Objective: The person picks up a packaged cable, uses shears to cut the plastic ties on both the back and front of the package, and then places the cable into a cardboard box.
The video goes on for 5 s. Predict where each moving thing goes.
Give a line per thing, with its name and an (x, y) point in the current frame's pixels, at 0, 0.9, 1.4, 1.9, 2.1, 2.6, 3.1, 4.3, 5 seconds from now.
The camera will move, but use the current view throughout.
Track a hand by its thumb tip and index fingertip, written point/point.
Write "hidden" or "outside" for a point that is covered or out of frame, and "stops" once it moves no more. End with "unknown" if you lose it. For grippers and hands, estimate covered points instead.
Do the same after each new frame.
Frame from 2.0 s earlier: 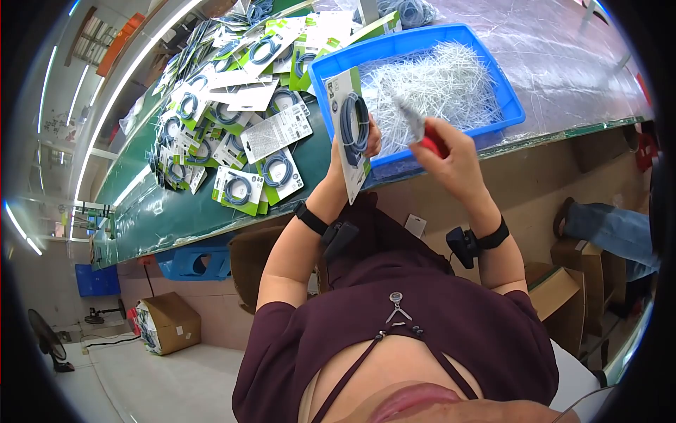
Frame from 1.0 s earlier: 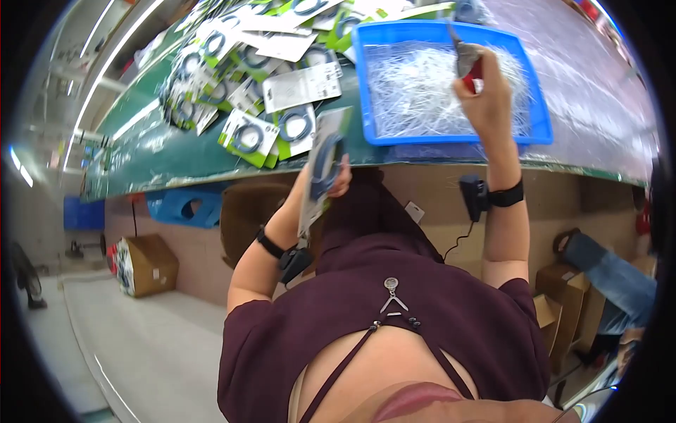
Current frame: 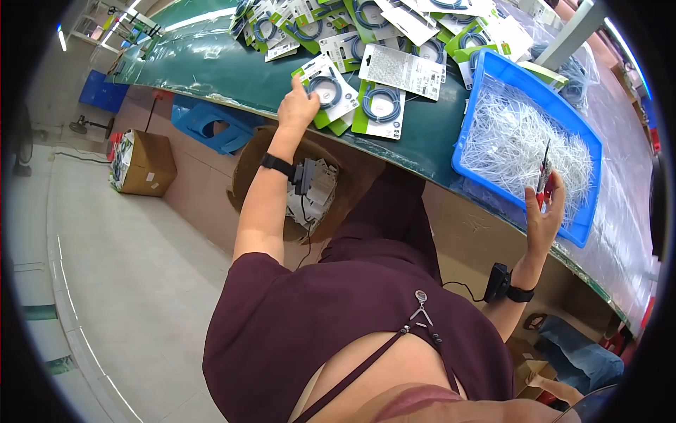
red-handled shears: (544, 180) (509, 197) (517, 197) (520, 203) (531, 193) (525, 194) (511, 199) (545, 204) (537, 198)
carded blue cable package: (325, 90) (480, 108) (504, 118) (516, 131) (521, 139) (516, 141) (512, 133) (544, 135) (544, 121)
left hand: (315, 91)/(296, 76) (485, 103)/(500, 92) (515, 116)/(523, 101) (525, 135)/(526, 106) (528, 141)/(534, 117) (524, 137)/(530, 121) (519, 125)/(527, 113) (531, 144)/(535, 134) (524, 154)/(529, 134)
right hand: (529, 185)/(551, 170) (500, 214)/(527, 190) (506, 213)/(529, 198) (511, 215)/(528, 203) (521, 208)/(542, 196) (513, 207)/(531, 194) (503, 212)/(526, 195) (532, 215)/(555, 205) (529, 216)/(557, 204)

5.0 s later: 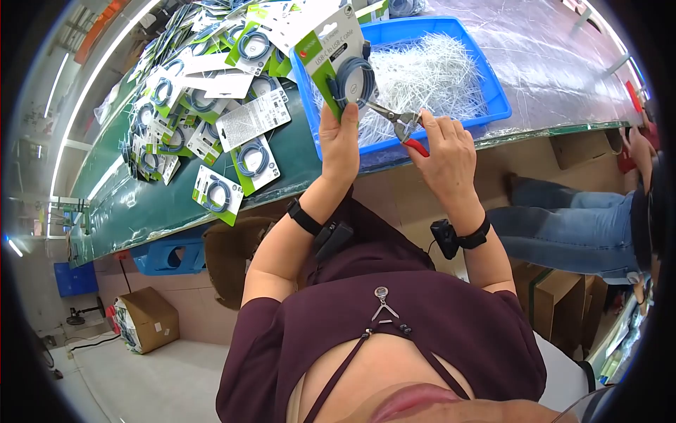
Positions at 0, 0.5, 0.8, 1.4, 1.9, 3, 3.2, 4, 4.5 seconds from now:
red-handled shears: (404, 124) (407, 126) (392, 96) (379, 86) (422, 66) (378, 113) (352, 154) (388, 138) (406, 137)
carded blue cable package: (340, 66) (333, 66) (348, 68) (332, 68) (172, 233) hidden hidden hidden hidden
carded blue cable package: (218, 195) (218, 195) (218, 195) (218, 195) (218, 195) (211, 236) (206, 206) (329, 127) (337, 106)
left hand: (352, 105)/(345, 86) (345, 101)/(342, 84) (357, 106)/(359, 88) (346, 107)/(345, 90) (179, 252)/(176, 247) (217, 230)/(221, 222) (208, 199)/(217, 179) (343, 123)/(351, 102) (353, 101)/(360, 88)
right hand: (412, 143)/(425, 110) (412, 145)/(419, 115) (384, 114)/(405, 89) (369, 106)/(382, 83) (415, 80)/(423, 70) (365, 138)/(365, 106) (347, 167)/(342, 129) (391, 157)/(397, 125) (409, 156)/(417, 125)

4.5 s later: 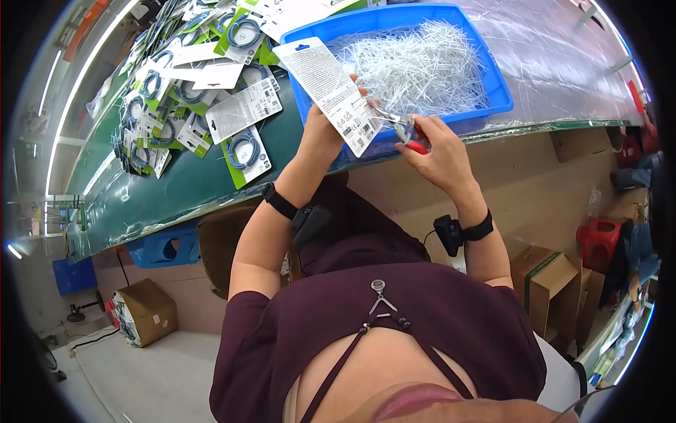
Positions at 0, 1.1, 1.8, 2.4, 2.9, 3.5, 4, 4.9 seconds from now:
red-handled shears: (402, 129) (397, 141) (394, 142) (440, 121) (425, 123) (419, 98) (370, 92) (409, 111)
carded blue cable package: (330, 95) (343, 91) (348, 95) (356, 74) (348, 73) (350, 75) (298, 84) hidden
left hand: (346, 91)/(354, 76) (358, 94)/(354, 72) (370, 104)/(362, 75) (351, 97)/(348, 83) (355, 100)/(346, 84) (368, 108)/(356, 91) (304, 118)/(290, 113) (234, 136)/(221, 100)
right hand: (405, 149)/(414, 117) (392, 161)/(403, 130) (389, 162)/(400, 131) (427, 140)/(434, 120) (430, 139)/(445, 109) (408, 115)/(425, 98) (379, 97)/(389, 82) (395, 129)/(413, 97)

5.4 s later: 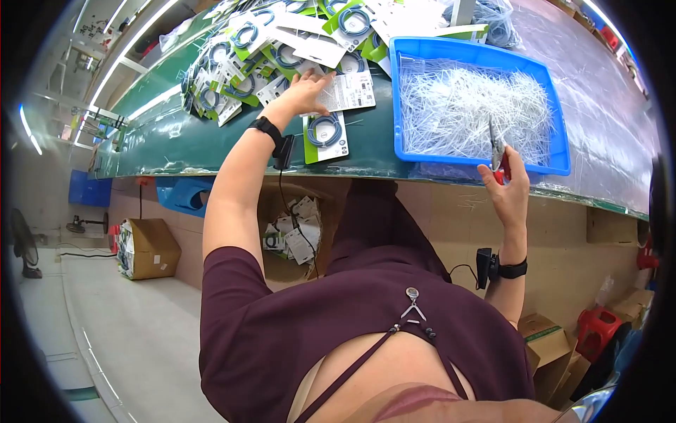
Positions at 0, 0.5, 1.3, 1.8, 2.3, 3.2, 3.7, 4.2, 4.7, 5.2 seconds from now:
red-handled shears: (497, 155) (492, 163) (490, 140) (489, 140) (499, 138) (498, 135) (503, 138) (529, 144) (527, 127) (518, 112)
carded blue cable package: (343, 92) (360, 84) (452, 113) (463, 118) (461, 111) (460, 108) (463, 113) (469, 119) (488, 141) (473, 140)
left hand: (322, 114)/(333, 72) (357, 111)/(365, 88) (421, 115)/(462, 121) (437, 133)/(459, 123) (440, 132)/(454, 117) (440, 134)/(448, 114) (443, 140)/(452, 120) (445, 145)/(449, 119) (455, 163)/(467, 139) (442, 111)/(478, 143)
right hand: (480, 164)/(502, 143) (474, 181)/(494, 154) (478, 160)/(506, 134) (478, 159)/(509, 133) (484, 152)/(510, 131) (486, 154)/(514, 127) (491, 156)/(520, 132) (506, 151)/(521, 133) (514, 129)/(527, 113) (512, 116)/(527, 97)

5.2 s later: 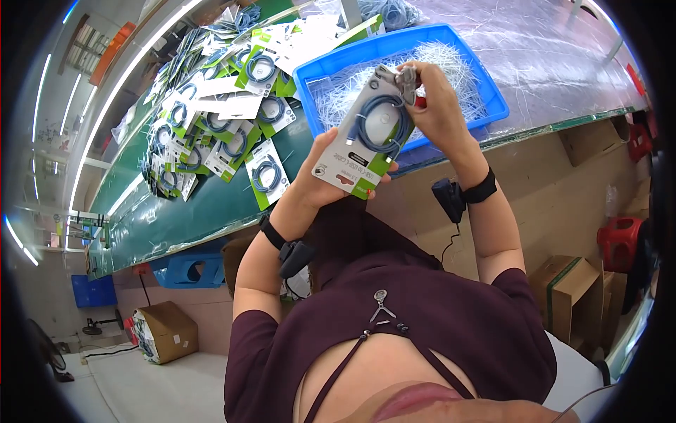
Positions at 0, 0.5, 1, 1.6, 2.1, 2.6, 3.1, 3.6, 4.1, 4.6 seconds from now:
red-handled shears: (406, 85) (425, 82) (413, 131) (409, 115) (400, 130) (405, 134) (405, 121) (402, 122) (409, 128) (402, 143)
carded blue cable package: (369, 133) (368, 105) (347, 103) (323, 105) (327, 101) (338, 100) (351, 105) (353, 108) stops
left hand: (328, 123)/(381, 133) (366, 146)/(354, 106) (364, 146)/(354, 122) (325, 132)/(302, 109) (342, 138)/(321, 115) (352, 136)/(334, 114) (362, 143)/(345, 121) (364, 145)/(347, 121) (365, 138)/(351, 122) (362, 137)/(347, 121)
right hand: (404, 91)/(405, 67) (410, 87)/(406, 81) (404, 107)/(392, 102) (395, 127)/(393, 122) (394, 149)/(411, 126) (398, 146)/(415, 133) (395, 135)/(416, 120) (394, 138)/(414, 120) (403, 141)/(420, 125) (399, 161)/(410, 132)

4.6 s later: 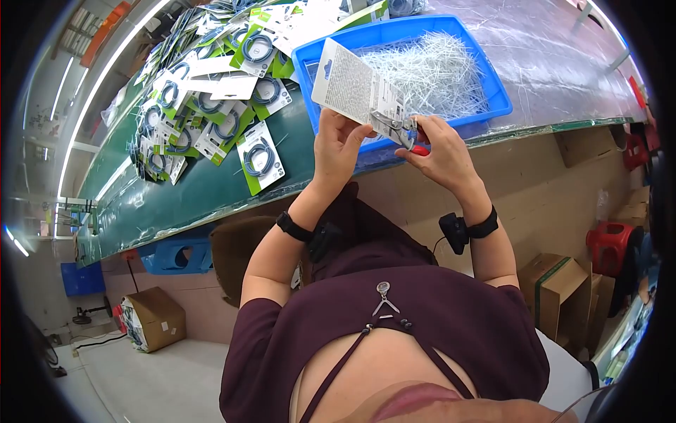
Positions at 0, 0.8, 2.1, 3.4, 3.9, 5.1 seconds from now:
red-handled shears: (406, 131) (451, 102) (361, 136) (405, 131) (418, 137) (413, 138)
carded blue cable package: (361, 91) (225, 237) hidden hidden hidden hidden
carded blue cable package: (260, 159) (260, 159) (278, 131) (359, 101) (350, 99) (355, 93)
left hand: (366, 123)/(351, 106) (214, 244)/(203, 227) (284, 126)/(303, 109) (370, 104)/(366, 87) (356, 90)/(376, 90) (369, 95)/(356, 75)
right hand: (401, 150)/(415, 120) (465, 92)/(424, 90) (368, 157)/(375, 119) (406, 153)/(414, 128) (426, 156)/(434, 129) (414, 158)/(423, 130)

